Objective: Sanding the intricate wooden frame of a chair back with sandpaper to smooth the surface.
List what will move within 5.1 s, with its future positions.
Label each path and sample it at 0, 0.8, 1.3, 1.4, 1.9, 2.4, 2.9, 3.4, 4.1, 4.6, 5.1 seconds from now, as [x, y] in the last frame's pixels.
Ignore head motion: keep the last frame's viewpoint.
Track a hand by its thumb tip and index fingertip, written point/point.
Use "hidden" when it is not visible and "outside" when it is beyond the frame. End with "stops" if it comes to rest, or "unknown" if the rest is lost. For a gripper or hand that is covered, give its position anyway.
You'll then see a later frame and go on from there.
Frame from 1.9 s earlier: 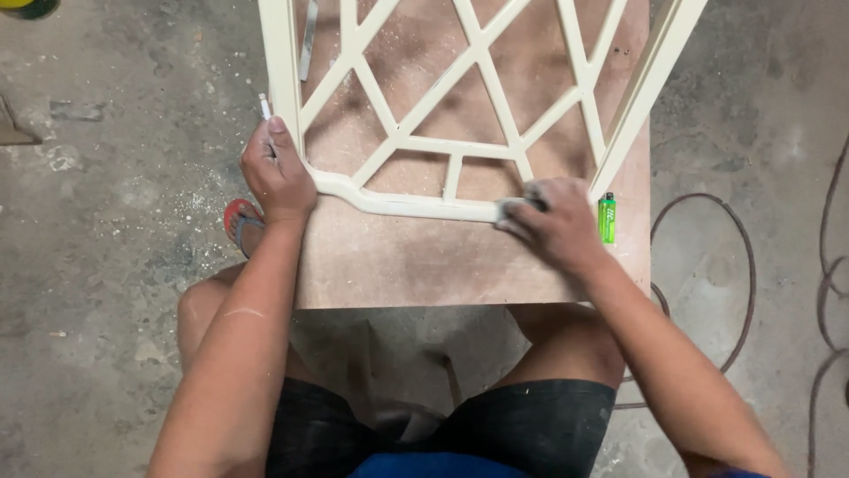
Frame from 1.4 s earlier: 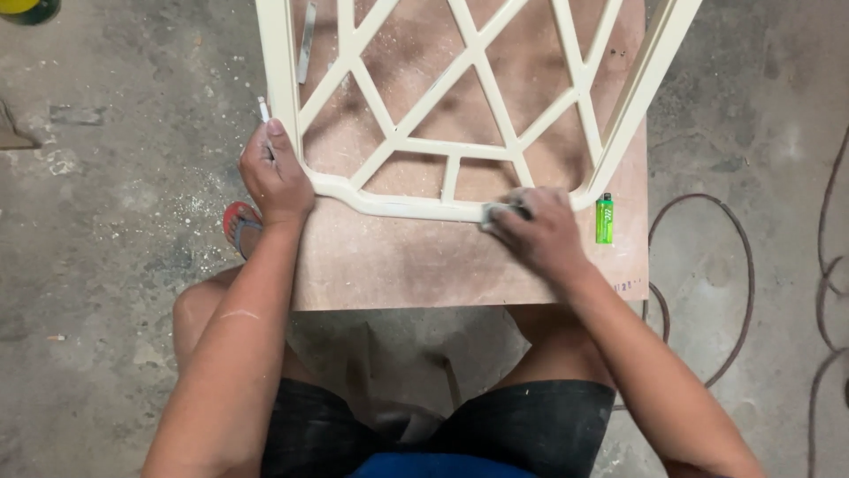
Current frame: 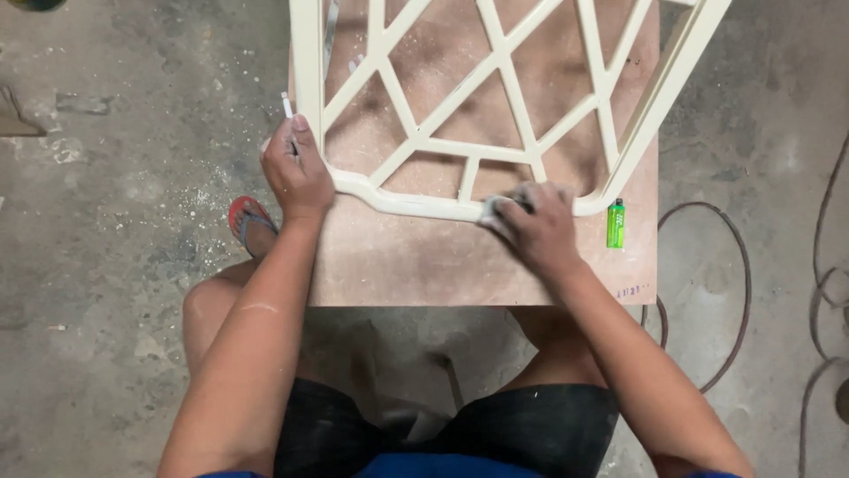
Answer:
folded grey sandpaper: [499, 208] [457, 210] [484, 211] [483, 212] [500, 217] [455, 209] [470, 209] [509, 215] [479, 225] [451, 217] [399, 208]
right hand: [483, 218]/[496, 207] [445, 218]/[455, 208] [471, 218]/[479, 210] [470, 221]/[479, 213] [486, 224]/[494, 218] [448, 216]/[456, 212] [463, 216]/[469, 210] [501, 222]/[507, 215] [484, 251]/[462, 238] [436, 252]/[416, 233] [364, 310]/[360, 218]

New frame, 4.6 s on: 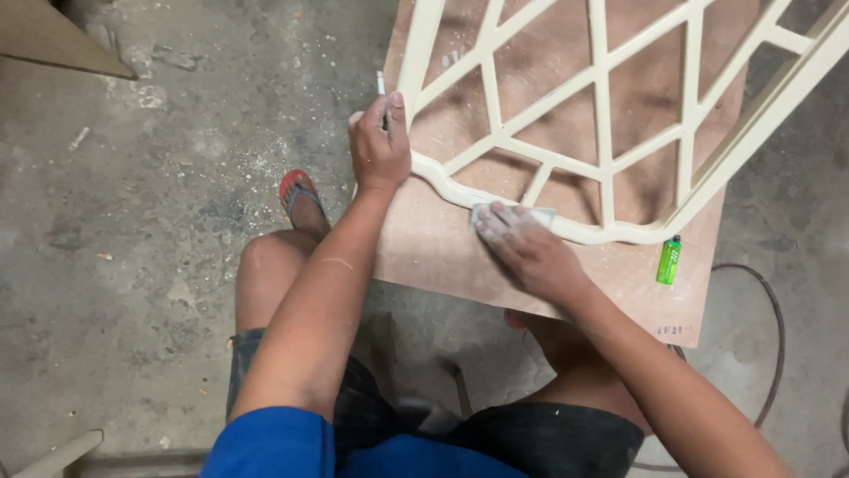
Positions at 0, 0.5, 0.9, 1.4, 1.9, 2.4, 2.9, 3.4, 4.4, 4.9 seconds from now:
folded grey sandpaper: [512, 216] [464, 198] [464, 199] [475, 194] [502, 210] [514, 217] [502, 210] [461, 196] [438, 197] [541, 240]
right hand: [490, 248]/[476, 225] [410, 289]/[425, 201] [419, 285]/[427, 202] [424, 282]/[439, 195] [457, 295]/[472, 210] [470, 299]/[486, 225] [448, 291]/[465, 213] [409, 280]/[426, 198] [449, 215]/[455, 201] [527, 241]/[537, 239]

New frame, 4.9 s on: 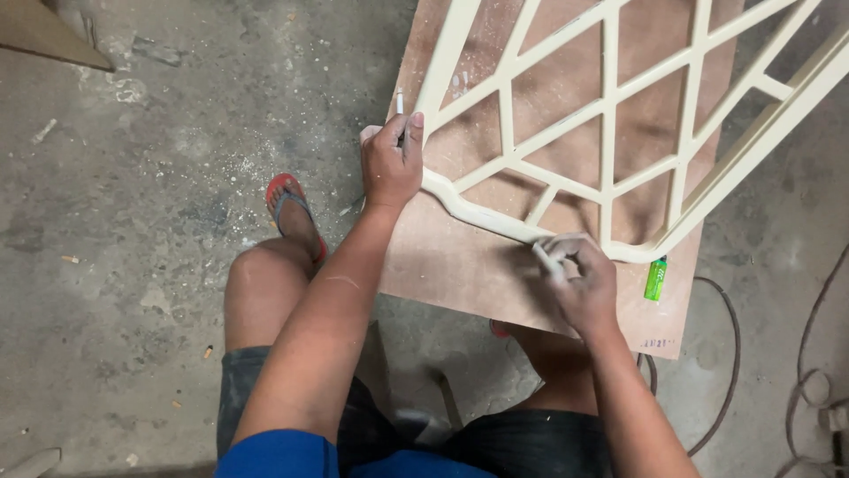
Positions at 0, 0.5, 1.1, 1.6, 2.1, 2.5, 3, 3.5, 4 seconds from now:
folded grey sandpaper: [549, 260] [536, 239] [503, 233] [503, 231] [472, 223] [472, 220] [474, 213] [495, 227] [530, 238]
right hand: [535, 261]/[546, 259] [535, 252]/[552, 221] [501, 256]/[486, 247] [507, 264]/[488, 248] [451, 279]/[450, 229] [445, 286]/[450, 224] [450, 294]/[456, 220] [469, 302]/[474, 231] [499, 308]/[511, 240]

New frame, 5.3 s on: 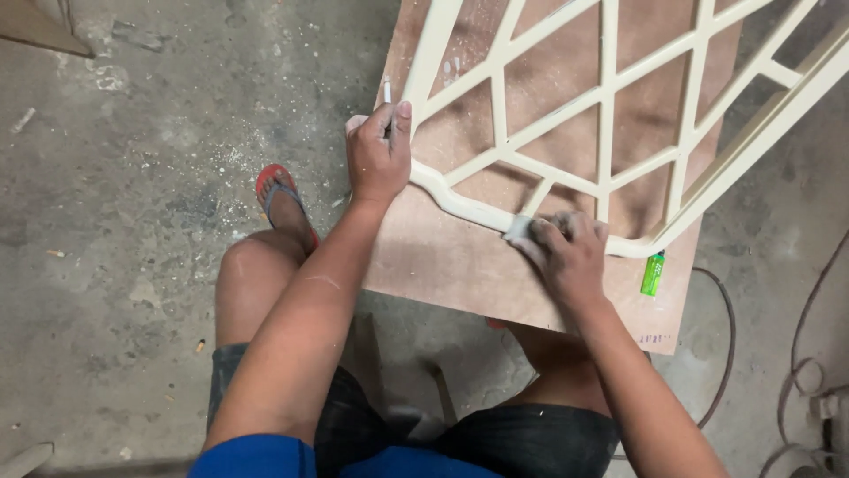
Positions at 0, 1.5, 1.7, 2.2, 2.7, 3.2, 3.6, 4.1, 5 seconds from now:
folded grey sandpaper: [525, 230] [467, 212] [515, 231] [566, 250] [525, 237] [511, 229] [510, 225] [496, 222] [506, 227]
right hand: [515, 240]/[536, 229] [457, 221]/[476, 210] [507, 242]/[527, 232] [546, 250]/[582, 239] [499, 242]/[544, 208] [499, 239]/[524, 218] [493, 237]/[527, 207] [491, 225]/[509, 219] [507, 231]/[516, 226]

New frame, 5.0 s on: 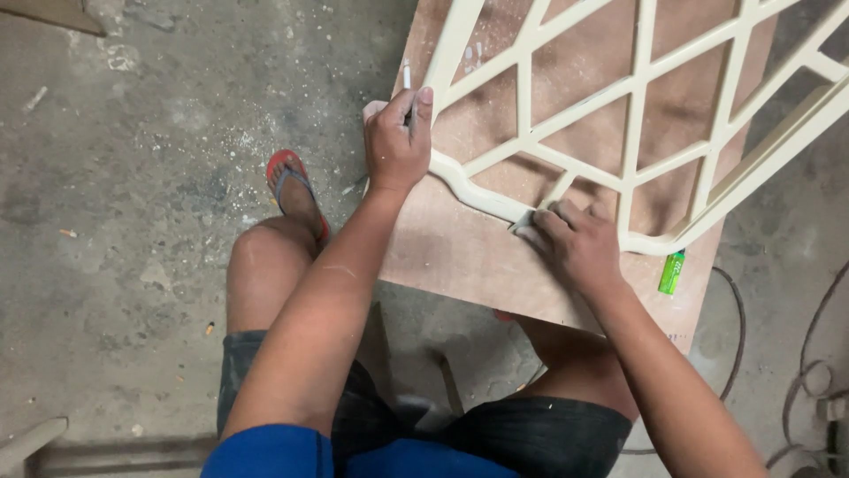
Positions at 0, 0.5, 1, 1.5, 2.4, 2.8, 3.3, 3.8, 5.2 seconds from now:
folded grey sandpaper: [525, 220] [506, 210] [576, 242] [485, 202] [479, 201] [474, 200] [459, 189] [505, 210] [469, 189]
right hand: [526, 224]/[536, 220] [499, 218]/[510, 207] [573, 246]/[580, 237] [476, 209]/[492, 197] [471, 213]/[492, 198] [467, 206]/[485, 195] [449, 199]/[471, 181] [485, 231]/[518, 217] [458, 192]/[475, 194]

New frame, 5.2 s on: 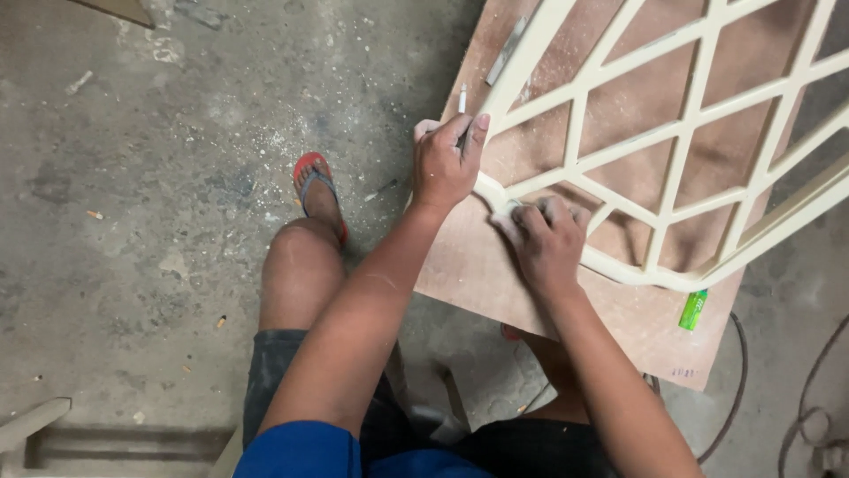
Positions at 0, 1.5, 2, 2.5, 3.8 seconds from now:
folded grey sandpaper: [511, 212] [513, 208] [530, 220] [514, 210] [495, 196]
right hand: [499, 214]/[516, 218] [499, 211]/[526, 206] [516, 226]/[540, 222] [497, 213]/[518, 211] [478, 201]/[502, 196]

